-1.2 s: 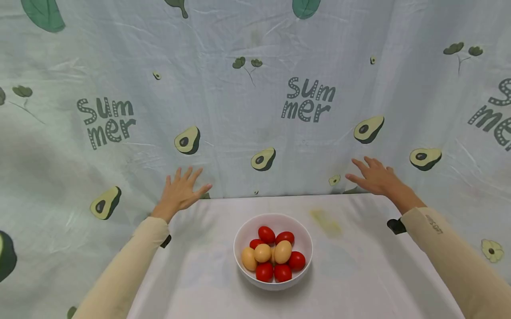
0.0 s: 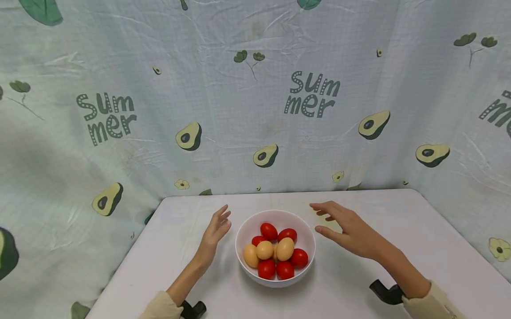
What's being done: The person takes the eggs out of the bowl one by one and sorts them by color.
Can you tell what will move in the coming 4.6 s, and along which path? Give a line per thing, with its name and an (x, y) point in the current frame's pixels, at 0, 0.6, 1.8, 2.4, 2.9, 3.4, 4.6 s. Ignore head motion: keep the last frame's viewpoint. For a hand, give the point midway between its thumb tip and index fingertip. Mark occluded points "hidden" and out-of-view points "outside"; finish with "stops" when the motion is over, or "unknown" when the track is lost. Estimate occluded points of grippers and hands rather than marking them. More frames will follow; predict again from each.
tan egg: (285, 249) (285, 249) (287, 250) (295, 237) (312, 219) (324, 207) (339, 213)
left hand: (226, 213) (244, 219) stops
right hand: (309, 217) (279, 246) (280, 254) (288, 241) (305, 223) (315, 209) (332, 213)

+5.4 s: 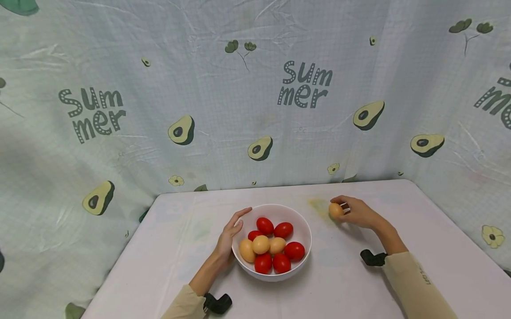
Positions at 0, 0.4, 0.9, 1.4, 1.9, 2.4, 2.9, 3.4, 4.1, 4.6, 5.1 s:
right hand: (329, 211) (329, 210) (328, 208) (329, 207) (333, 203) (331, 195) (321, 191) (303, 200) (278, 215) (261, 228) (259, 241)

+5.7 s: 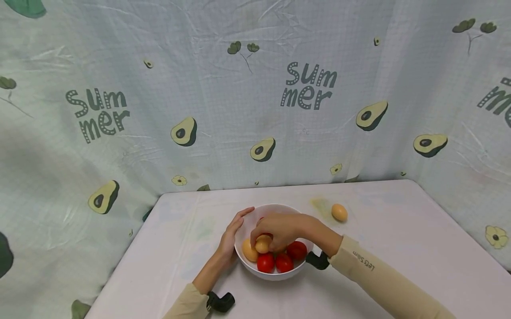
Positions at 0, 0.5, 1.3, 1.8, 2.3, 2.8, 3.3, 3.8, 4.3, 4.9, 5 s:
tan egg: (263, 244) (265, 237) (298, 211) (319, 202) (337, 191) (350, 194) (354, 205) (353, 209) stops
right hand: (259, 249) (260, 242) (289, 213) (311, 205) (330, 193) (344, 194) (347, 203) (347, 210) stops

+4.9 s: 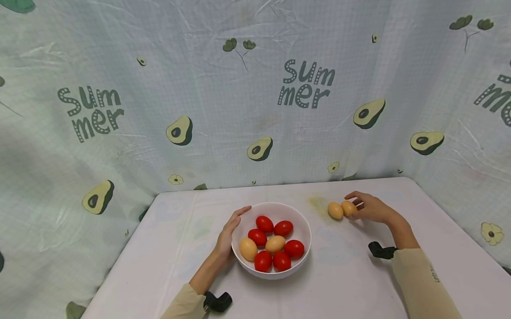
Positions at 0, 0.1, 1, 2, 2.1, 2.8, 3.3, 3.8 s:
right hand: (343, 208) (344, 207) (276, 205) (239, 235) (237, 237) (238, 247) stops

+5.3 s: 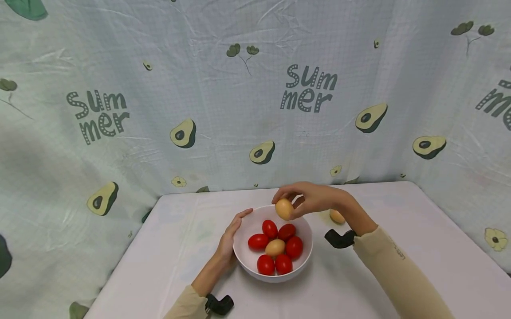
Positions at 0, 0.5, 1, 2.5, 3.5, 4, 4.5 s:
tan egg: (284, 209) (310, 195) (344, 194) (365, 210) (363, 212) (361, 213) (360, 215)
right hand: (278, 211) (302, 197) (339, 194) (360, 210) (359, 213) stops

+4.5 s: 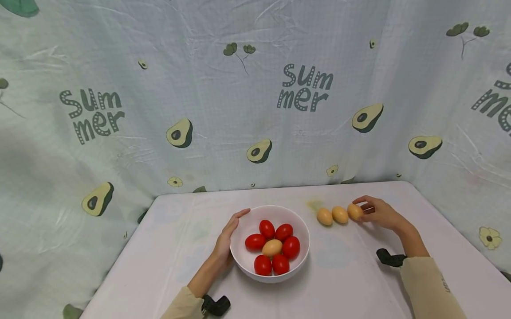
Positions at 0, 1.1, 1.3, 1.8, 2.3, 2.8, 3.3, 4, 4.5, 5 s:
left hand: (241, 214) (241, 214) (241, 213) (241, 213) (242, 212) (241, 214) (246, 224) (245, 223) (244, 218) (245, 215)
right hand: (352, 211) (352, 211) (349, 206) (329, 198) (283, 207) (257, 230) (267, 256) (269, 266) (269, 259) (271, 248)

